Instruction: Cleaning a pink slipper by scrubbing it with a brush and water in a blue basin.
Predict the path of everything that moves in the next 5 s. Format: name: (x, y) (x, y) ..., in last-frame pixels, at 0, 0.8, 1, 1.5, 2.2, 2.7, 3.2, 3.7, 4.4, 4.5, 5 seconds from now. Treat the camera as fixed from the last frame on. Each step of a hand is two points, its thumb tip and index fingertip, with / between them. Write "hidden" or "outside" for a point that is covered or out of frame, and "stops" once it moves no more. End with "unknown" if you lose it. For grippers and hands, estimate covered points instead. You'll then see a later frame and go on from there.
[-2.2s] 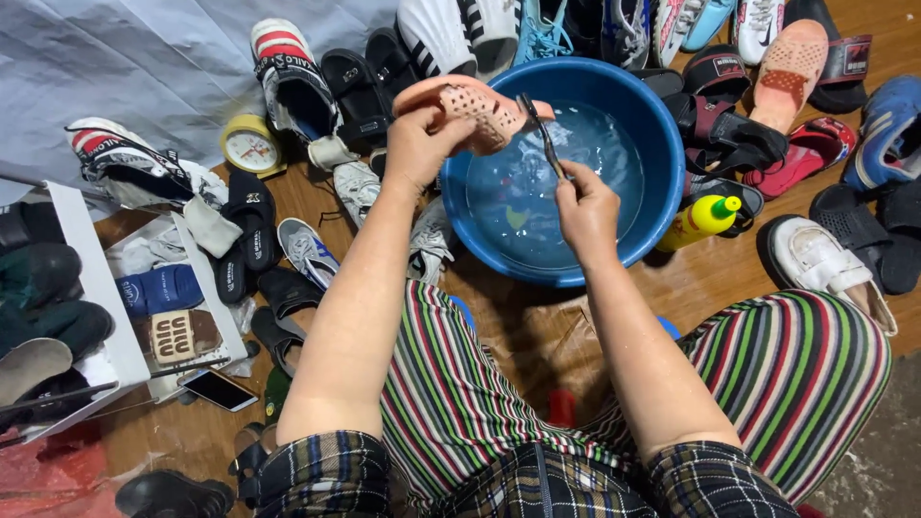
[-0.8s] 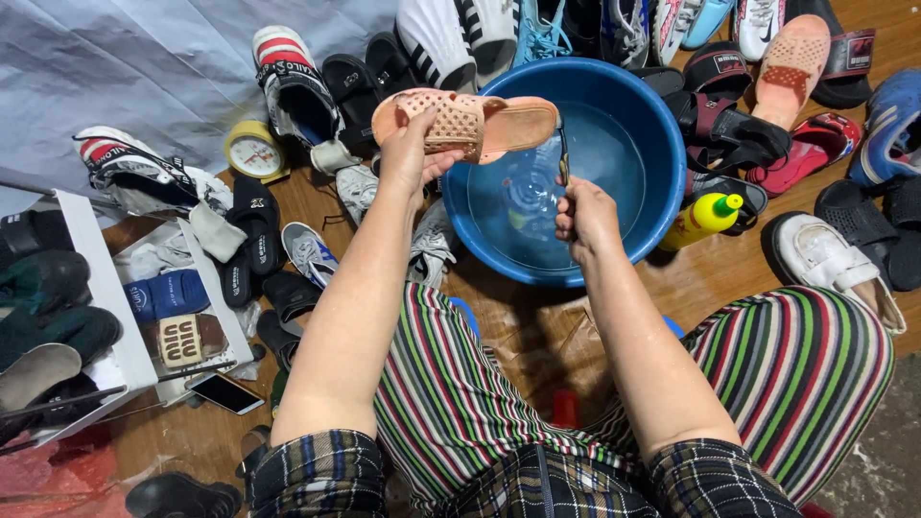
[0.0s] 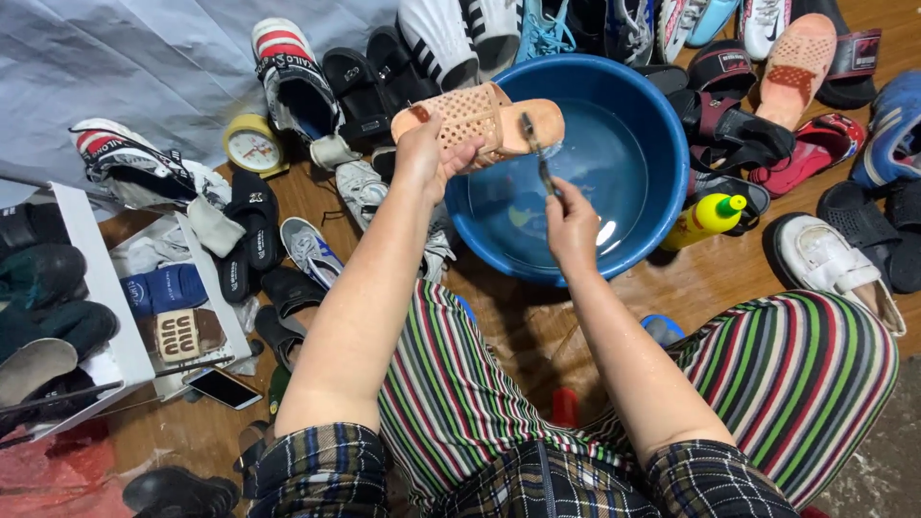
pink perforated slipper: (476, 125) (461, 121) (461, 122) (470, 132) (473, 131) (466, 126) (460, 125) (464, 126) (452, 123) stops
dark toothbrush: (541, 160) (539, 159) (551, 158) (527, 160) (529, 163) (534, 157) (547, 230) (538, 156) (521, 169) (548, 161) (548, 214)
left hand: (436, 112)/(439, 124) (411, 112)/(420, 121) (412, 117)/(420, 125) (433, 112)/(433, 117) (439, 109)/(439, 113) (429, 102)/(430, 107) (425, 101)/(428, 106) (423, 110)/(429, 112) (414, 107)/(417, 111) (413, 109)/(415, 112) (422, 106)/(427, 112)
right hand: (552, 198)/(552, 177) (552, 200)/(551, 180) (559, 198)/(560, 177) (541, 198)/(540, 179) (543, 197)/(541, 176) (549, 193)/(548, 172) (567, 236)/(570, 243) (551, 196)/(549, 174) (538, 210)/(534, 189) (557, 204)/(555, 184) (560, 228)/(556, 217)

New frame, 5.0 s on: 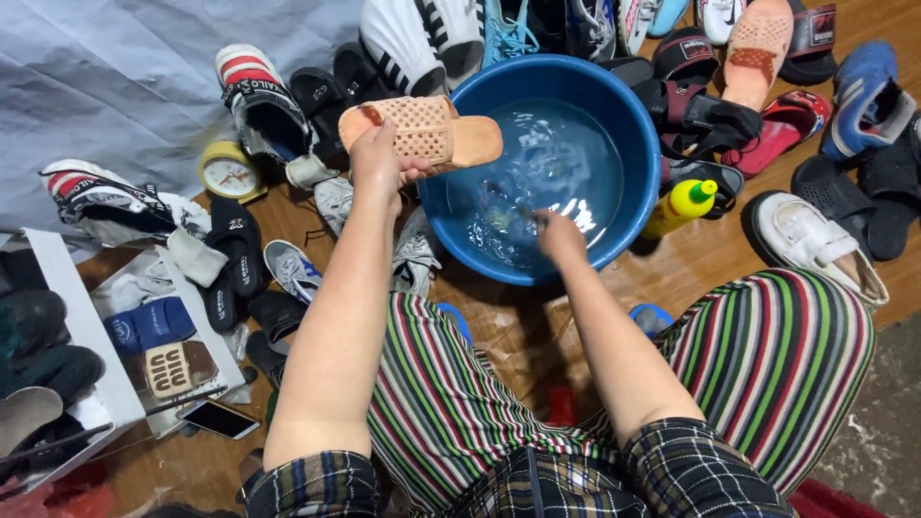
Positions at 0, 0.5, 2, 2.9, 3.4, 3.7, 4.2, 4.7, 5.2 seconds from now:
pink perforated slipper: (422, 135) (427, 135) (439, 130) (427, 127) (422, 123) (424, 126) (434, 132) (438, 128) (427, 134)
dark toothbrush: (528, 214) (521, 156) (529, 155) (530, 157) (525, 154) (514, 160) (533, 157) (543, 202) (506, 163)
left hand: (388, 119)/(395, 125) (391, 121)/(395, 126) (416, 111)/(418, 113) (385, 116)/(388, 119) (377, 118)/(384, 124) (382, 119)/(388, 125) (394, 119)/(398, 123) (400, 112)/(403, 117) (396, 121)/(405, 125)
right hand: (541, 227)/(536, 217) (539, 195)/(533, 178) (542, 193)/(539, 173) (539, 196)/(538, 175) (536, 195)/(535, 174) (528, 198)/(525, 178) (542, 195)/(541, 174) (559, 221)/(557, 214) (527, 199)/(520, 180)

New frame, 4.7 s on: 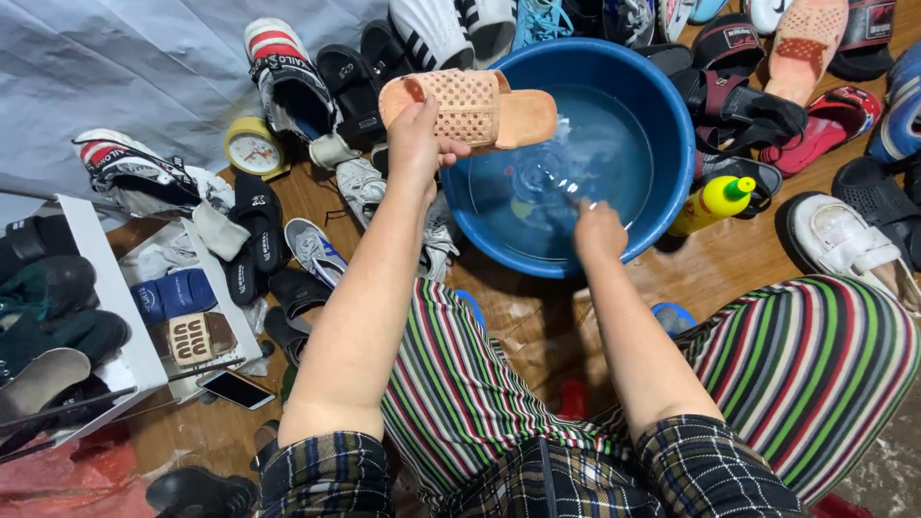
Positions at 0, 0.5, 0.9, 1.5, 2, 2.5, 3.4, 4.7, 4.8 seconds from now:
dark toothbrush: (568, 193) (534, 151) (572, 152) (639, 212) (577, 355) (572, 363) (578, 218) (535, 153) (566, 152)
left hand: (430, 92)/(432, 98) (426, 102)/(434, 106) (425, 108)/(429, 107) (437, 102)/(453, 107) (440, 99)/(446, 95) (440, 100)/(445, 101) (418, 99)/(425, 99) (428, 105)/(439, 106) (427, 106)/(438, 106)
right hand: (584, 214)/(581, 207) (554, 189)/(547, 169) (581, 188)/(579, 169) (622, 222)/(625, 225) (592, 366)/(597, 357) (595, 372)/(595, 360) (604, 233)/(596, 236) (552, 192)/(549, 165) (576, 186)/(574, 161)

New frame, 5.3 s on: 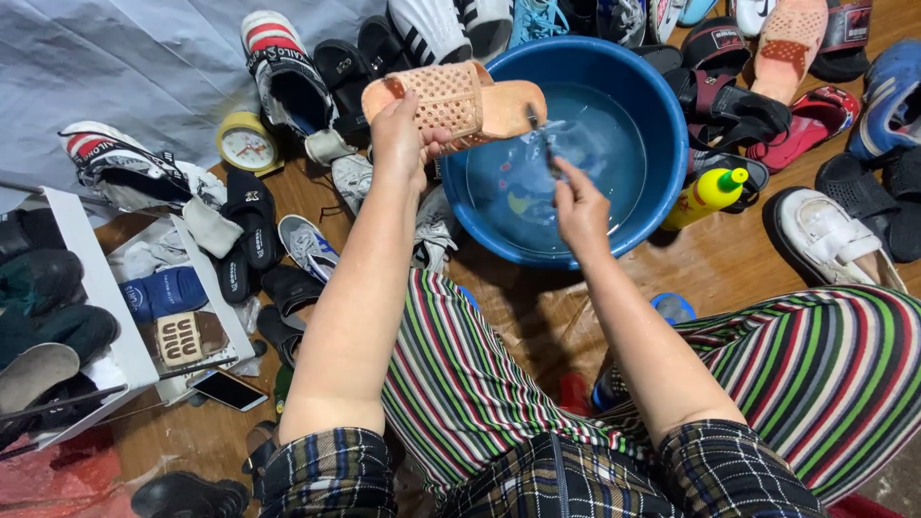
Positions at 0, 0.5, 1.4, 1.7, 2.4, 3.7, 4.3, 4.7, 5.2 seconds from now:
pink perforated slipper: (453, 107) (451, 104) (471, 122) (464, 115) (466, 111) (476, 113) (475, 111) (473, 108) (470, 103)
dark toothbrush: (547, 148) (531, 152) (529, 153) (563, 145) (567, 142) (561, 141) (552, 148) (560, 150) (563, 153)
left hand: (410, 92)/(419, 92) (403, 94)/(414, 96) (432, 100)/(444, 101) (423, 95)/(436, 95) (420, 88)/(434, 91) (444, 89)/(457, 107) (452, 92)/(457, 117) (451, 92)/(456, 118) (443, 85)/(452, 112)

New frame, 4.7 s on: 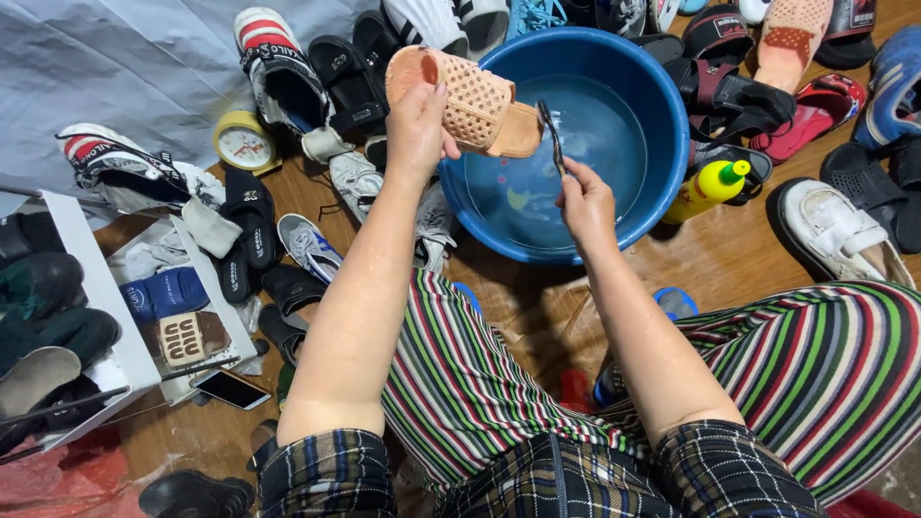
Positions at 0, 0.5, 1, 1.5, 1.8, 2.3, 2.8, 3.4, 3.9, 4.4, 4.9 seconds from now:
pink perforated slipper: (465, 104) (462, 98) (458, 92) (482, 88) (471, 86) (470, 106) (485, 124) (498, 119) (488, 116) stops
dark toothbrush: (555, 144) (559, 147) (555, 164) (524, 180) (516, 172) (553, 177) (507, 134) (506, 136) (502, 139) (506, 138) (515, 132)
left hand: (442, 87)/(448, 114) (433, 81)/(444, 107) (423, 78)/(436, 100) (454, 81)/(466, 96) (451, 80)/(454, 106) (463, 108)/(460, 113) (474, 119)/(483, 125) (475, 123)/(493, 104) (465, 119)/(480, 110) (466, 124)/(486, 121) (481, 123)/(487, 107)
right hand: (569, 177)/(561, 161) (569, 177)/(562, 161) (557, 180)/(552, 160) (529, 181)/(513, 177) (525, 192)/(513, 189) (577, 197)/(562, 187) (534, 176)/(527, 149) (531, 181)/(522, 160) (526, 187)/(520, 168) (529, 184)/(522, 163) (537, 178)/(531, 159)

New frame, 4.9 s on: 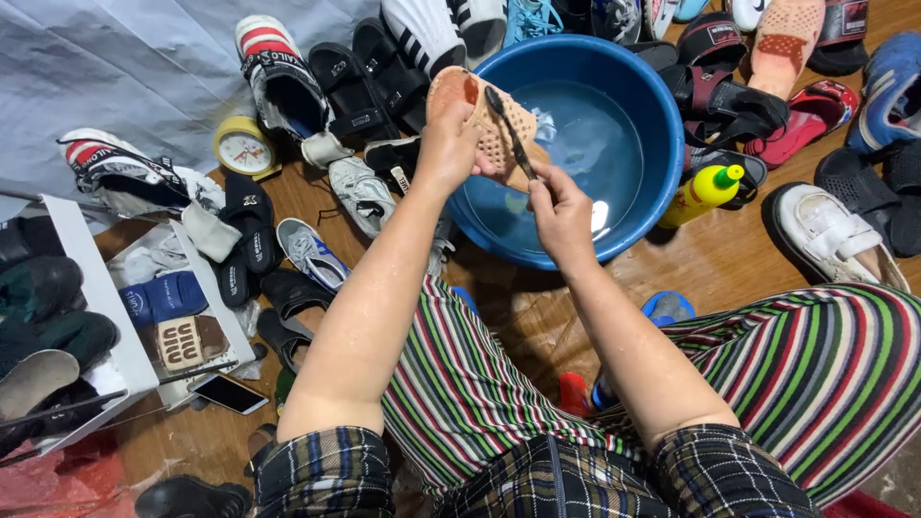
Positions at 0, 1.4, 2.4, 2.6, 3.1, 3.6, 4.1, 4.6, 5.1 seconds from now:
pink perforated slipper: (489, 128) (489, 130) (482, 132) (485, 128) (477, 120) (475, 113) (467, 115) (468, 124) (471, 124)
dark toothbrush: (514, 137) (513, 139) (552, 125) (511, 140) (538, 136) (506, 141) (558, 206) (547, 146) (491, 160)
left hand: (480, 128)/(486, 113) (481, 129)/(489, 117) (473, 129)/(479, 119) (477, 124)/(481, 113) (458, 127)/(456, 67) (457, 124)/(474, 117) (448, 119)/(465, 114) (435, 78)/(456, 104) (442, 74)/(471, 110)
right hand: (536, 183)/(529, 164) (530, 185)/(525, 164) (567, 171)/(560, 153) (526, 187)/(521, 171) (550, 179)/(546, 167) (527, 191)/(522, 172) (586, 222)/(579, 219) (564, 176)/(555, 161) (520, 201)/(514, 183)

